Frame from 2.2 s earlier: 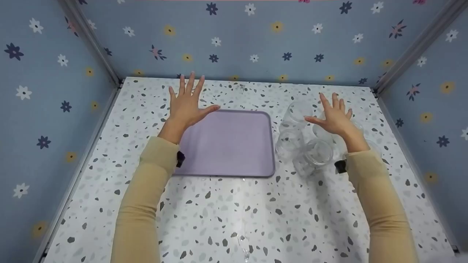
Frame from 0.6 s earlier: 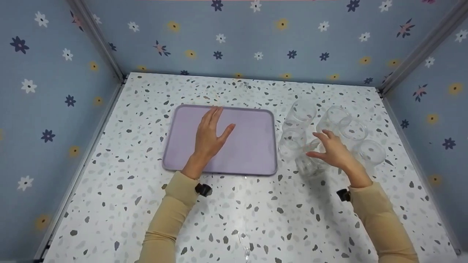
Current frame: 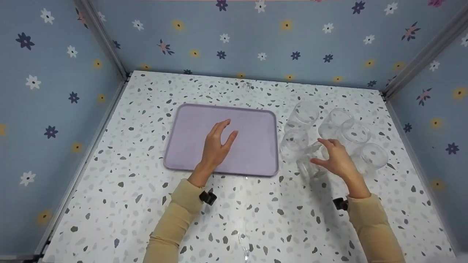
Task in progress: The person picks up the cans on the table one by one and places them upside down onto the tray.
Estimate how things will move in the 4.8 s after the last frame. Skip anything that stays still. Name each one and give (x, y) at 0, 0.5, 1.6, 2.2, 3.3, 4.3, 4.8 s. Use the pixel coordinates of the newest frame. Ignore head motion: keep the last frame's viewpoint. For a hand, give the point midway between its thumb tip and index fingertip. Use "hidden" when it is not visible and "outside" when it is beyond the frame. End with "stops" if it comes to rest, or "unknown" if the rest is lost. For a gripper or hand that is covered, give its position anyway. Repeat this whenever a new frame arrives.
square clear plastic jar with label: (314, 160) (309, 164) (280, 158) (267, 152) (263, 151) (244, 144) (233, 135)
left hand: (229, 123) (234, 131) (247, 145) (249, 149) (246, 146) (235, 138) (225, 127)
right hand: (310, 146) (309, 148) (289, 145) (282, 141) (277, 142) (278, 138) (285, 134)

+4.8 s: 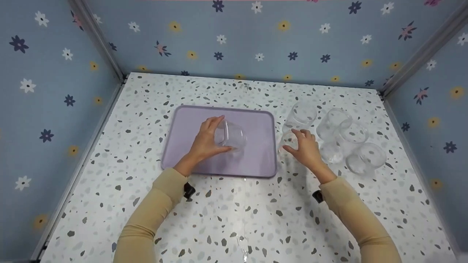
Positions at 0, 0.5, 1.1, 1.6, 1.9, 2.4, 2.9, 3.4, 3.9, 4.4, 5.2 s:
square clear plastic jar with label: (230, 137) (211, 127) (194, 117) (188, 113) stops
short round clear plastic jar: (292, 144) (292, 144) (292, 144) (292, 144) (292, 144) (292, 144) (292, 144) (289, 141) (282, 137) (276, 130) (264, 125)
left hand: (223, 129) (210, 116) (195, 106) (189, 101) (188, 100) (187, 98) (189, 100) (190, 99) (198, 96) (206, 93) (229, 103)
right hand: (283, 135) (282, 132) (280, 131) (279, 131) (279, 132) (280, 134) (281, 134) (279, 131) (275, 127) (270, 120) (267, 115)

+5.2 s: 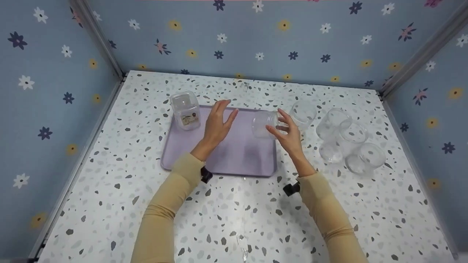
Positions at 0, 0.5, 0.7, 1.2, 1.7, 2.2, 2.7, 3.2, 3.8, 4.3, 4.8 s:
short round clear plastic jar: (265, 124) (261, 126) (260, 127) (258, 127) (259, 127) (257, 125) (247, 122) (235, 118) (226, 118) stops
left hand: (229, 102) (238, 110) (241, 113) (246, 119) (247, 119) (248, 117) (243, 113) (235, 109) (228, 109) stops
right hand: (267, 115) (265, 114) (264, 114) (263, 116) (262, 115) (265, 114) (268, 105) (272, 101) (279, 100) (284, 101) (286, 103)

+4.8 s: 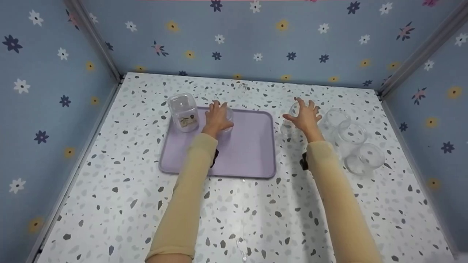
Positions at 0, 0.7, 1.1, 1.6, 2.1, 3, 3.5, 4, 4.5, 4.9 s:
medium clear plastic cylindrical jar: (296, 121) (296, 121) (297, 121) (296, 119) (292, 115) (283, 112) (276, 115) (270, 118) (272, 119) (274, 119)
left hand: (224, 110) (225, 111) (224, 110) (226, 110) (229, 102) (242, 92) (244, 98) (245, 104) (250, 108) (251, 108)

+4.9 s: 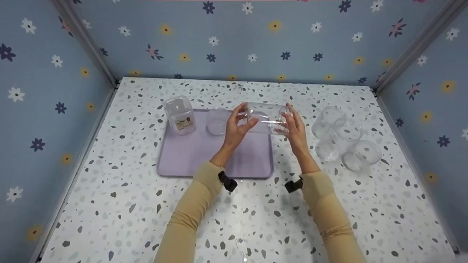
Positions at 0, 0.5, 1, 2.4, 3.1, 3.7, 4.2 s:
medium clear plastic cylindrical jar: (268, 119) (266, 116) (260, 115) (253, 118) stops
left hand: (246, 109) (246, 105) (249, 102) (254, 105) (255, 104) (257, 105) (258, 100)
right hand: (282, 106) (287, 106) (292, 106) (325, 112) (332, 118) stops

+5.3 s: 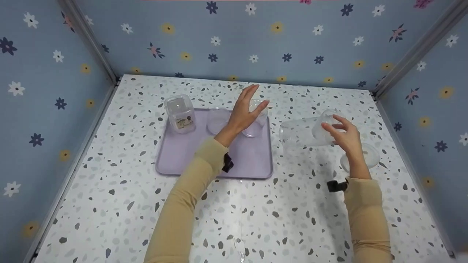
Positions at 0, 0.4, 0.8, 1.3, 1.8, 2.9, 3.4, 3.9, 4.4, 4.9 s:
tall clear plastic cylindrical jar: (309, 133) (301, 130) (296, 132) (286, 138) (280, 141) (263, 145) (246, 146) (225, 144) (206, 144) (190, 144)
left hand: (258, 90) (255, 100) (255, 109) (254, 124) (251, 132) (244, 136) (231, 133) (213, 131) (198, 130) (185, 130)
right hand: (323, 116) (319, 118) (314, 122) (303, 127) (299, 130) (292, 136) (302, 140) (319, 140) (337, 141) (346, 142)

